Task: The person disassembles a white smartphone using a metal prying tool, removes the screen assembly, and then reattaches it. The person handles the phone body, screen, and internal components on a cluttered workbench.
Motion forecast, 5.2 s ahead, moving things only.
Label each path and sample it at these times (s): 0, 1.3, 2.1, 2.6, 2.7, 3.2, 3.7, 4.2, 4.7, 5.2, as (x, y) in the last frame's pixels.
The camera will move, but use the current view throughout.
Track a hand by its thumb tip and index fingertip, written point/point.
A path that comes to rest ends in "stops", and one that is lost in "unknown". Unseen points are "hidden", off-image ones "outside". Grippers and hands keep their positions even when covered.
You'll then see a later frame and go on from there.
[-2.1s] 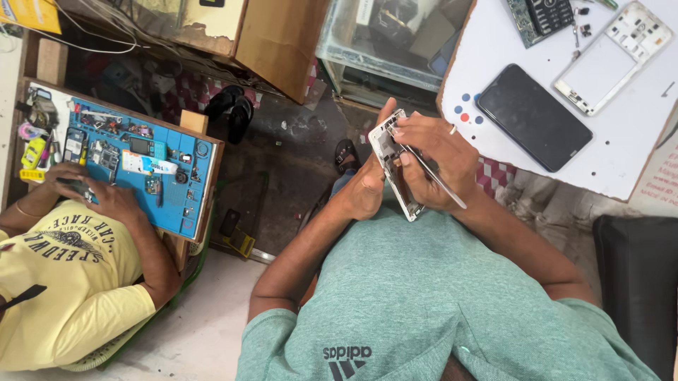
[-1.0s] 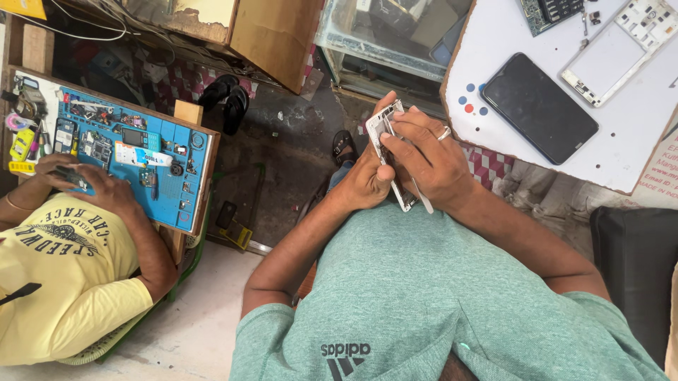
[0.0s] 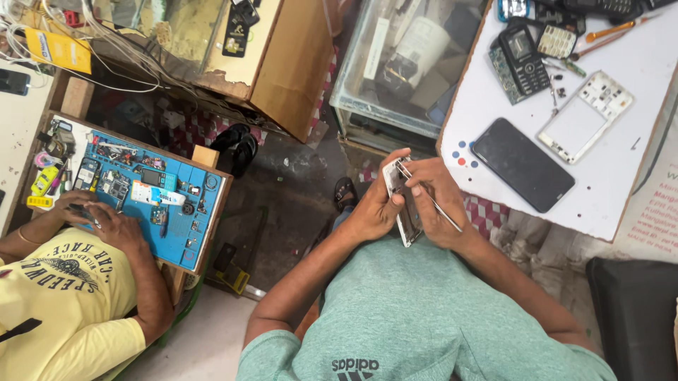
white smartphone screen assembly: (405, 201) (399, 196) (399, 198) (400, 196) (400, 193) (398, 179) (392, 191) (390, 176) (395, 200) (394, 193)
metal tweezers: (432, 199) (424, 202) (422, 201) (432, 191) (429, 193) (416, 228) (409, 210) (408, 223) (418, 205) (406, 211)
left hand: (402, 200)/(409, 156) (387, 199)/(402, 149) (394, 191)/(403, 149) (404, 186)/(411, 154) (404, 186)/(407, 150) (396, 195)/(410, 154) (369, 176)/(399, 145) (366, 173)/(401, 146) (373, 174)/(397, 147) (379, 168)/(399, 148)
right hand: (415, 186)/(410, 180) (406, 190)/(404, 174) (406, 186)/(396, 180) (417, 179)/(404, 175) (413, 181)/(402, 177) (397, 191)/(394, 176) (396, 197)/(387, 181) (392, 200)/(385, 183) (399, 193)/(389, 179) (393, 198)/(383, 182)

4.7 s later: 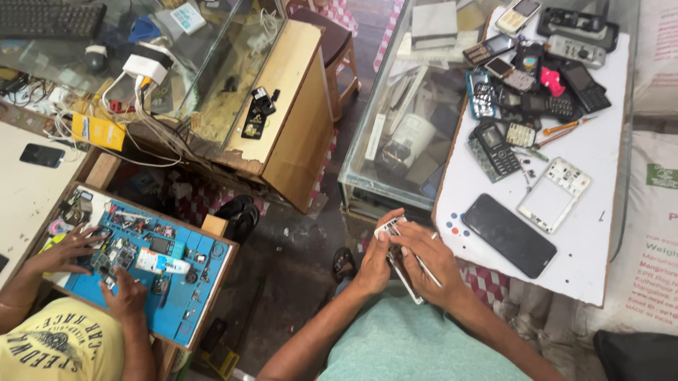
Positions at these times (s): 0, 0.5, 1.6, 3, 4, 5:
white smartphone screen assembly: (399, 257) (398, 252) (400, 250) (398, 225) (391, 238) (391, 238)
metal tweezers: (421, 261) (410, 267) (413, 260) (442, 248) (425, 246) (415, 242)
left hand: (380, 231)/(401, 210) (384, 227)/(403, 211) (386, 219)/(403, 206) (391, 224)/(396, 198) (376, 221)/(389, 197) (375, 214)/(392, 193)
right hand: (403, 249)/(395, 236) (397, 254)/(389, 239) (398, 251)/(388, 241) (420, 239)/(416, 230) (409, 235)/(413, 220) (395, 232)/(397, 221)

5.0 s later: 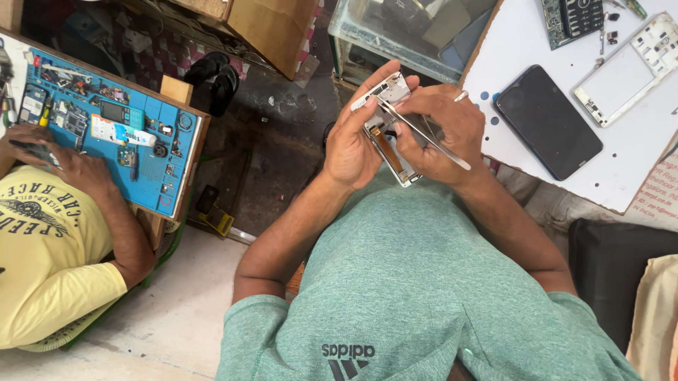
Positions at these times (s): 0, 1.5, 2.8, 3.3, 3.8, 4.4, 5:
white smartphone screen assembly: (390, 129) (391, 127) (402, 129) (406, 132) (407, 131) (409, 134) (394, 138)
metal tweezers: (425, 135) (416, 137) (429, 126) (438, 121) (446, 116) (452, 114) (472, 104)
tiny dark phone component: hidden hidden hidden hidden hidden (401, 81) (420, 82)
left hand: (371, 95)/(396, 62) (377, 114)/(389, 65) (394, 119)/(386, 62) (400, 123)/(392, 65) (400, 122)/(396, 65) (397, 124)/(397, 67) (388, 105)/(387, 68)
right hand: (398, 121)/(403, 106) (391, 121)/(395, 111) (401, 110)/(408, 104) (412, 107)/(415, 98) (423, 99)/(426, 94) (433, 98)/(434, 93) (460, 93)/(457, 89)

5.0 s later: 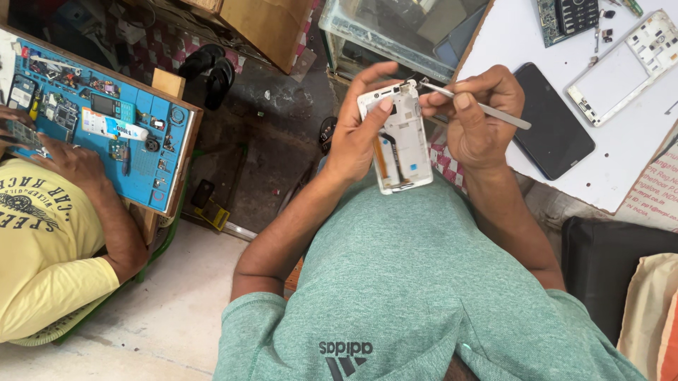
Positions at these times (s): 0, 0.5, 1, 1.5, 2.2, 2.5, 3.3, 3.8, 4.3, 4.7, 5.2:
white smartphone screen assembly: (396, 138) (398, 135) (395, 135) (387, 137) (381, 141) (381, 140) (383, 134) stops
metal tweezers: (477, 105) (466, 116) (464, 120) (463, 109) (445, 106) (446, 107) (435, 114) (436, 117) stops
tiny dark phone component: (424, 80) (410, 101) (406, 101) (393, 101) (399, 105) (400, 107) (400, 102) (400, 107) stops
left hand: (390, 104)/(389, 65) (400, 111)/(407, 104) (399, 109)/(405, 102) (389, 105)/(389, 100) (394, 118)/(394, 112) (394, 118)/(394, 112) (397, 114)/(396, 108) (399, 113)/(400, 107) stops
right hand: (465, 93)/(462, 89) (453, 106)/(451, 104) (446, 110)/(446, 107) (446, 99)/(435, 82) (405, 113)/(406, 95) (407, 114)/(407, 102) (407, 105)/(407, 98) (405, 117)/(403, 99) (407, 116)/(406, 100) stops

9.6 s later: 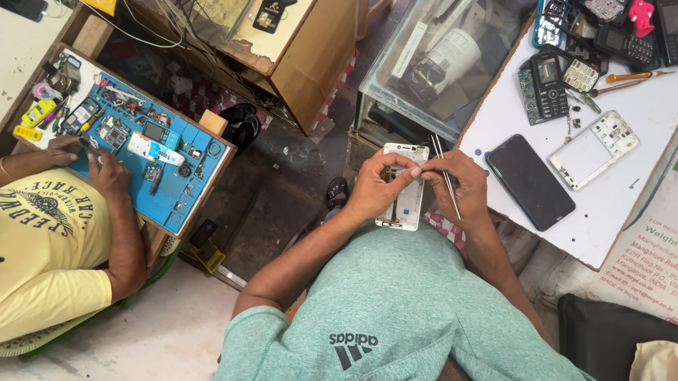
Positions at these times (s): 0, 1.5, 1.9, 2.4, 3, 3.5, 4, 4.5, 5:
white smartphone screen assembly: (403, 187) (402, 182) (400, 180) (400, 184) (406, 189) (402, 184) (390, 178) (391, 167) (391, 162)
metal tweezers: (446, 177) (446, 172) (446, 173) (458, 170) (446, 196) (445, 188) (431, 185) (429, 177) (427, 172)
tiny dark phone component: (421, 168) (415, 165) (416, 167) (414, 167) (412, 163) (342, 141) hidden hidden hidden
left hand: (417, 173)/(414, 172) (410, 165)/(412, 166) (415, 171)/(412, 168) (409, 171)/(407, 169) (405, 166)/(405, 164) (338, 149)/(340, 145) (235, 183)/(236, 186) (217, 187)/(220, 189) (225, 185)/(225, 186)
right hand: (420, 174)/(425, 164) (418, 171)/(424, 159) (417, 173)/(424, 163) (423, 171)/(435, 157) (413, 188)/(414, 181) (408, 184)/(408, 177) (397, 181)/(398, 170) (397, 171)/(400, 159) (395, 165)/(400, 154)

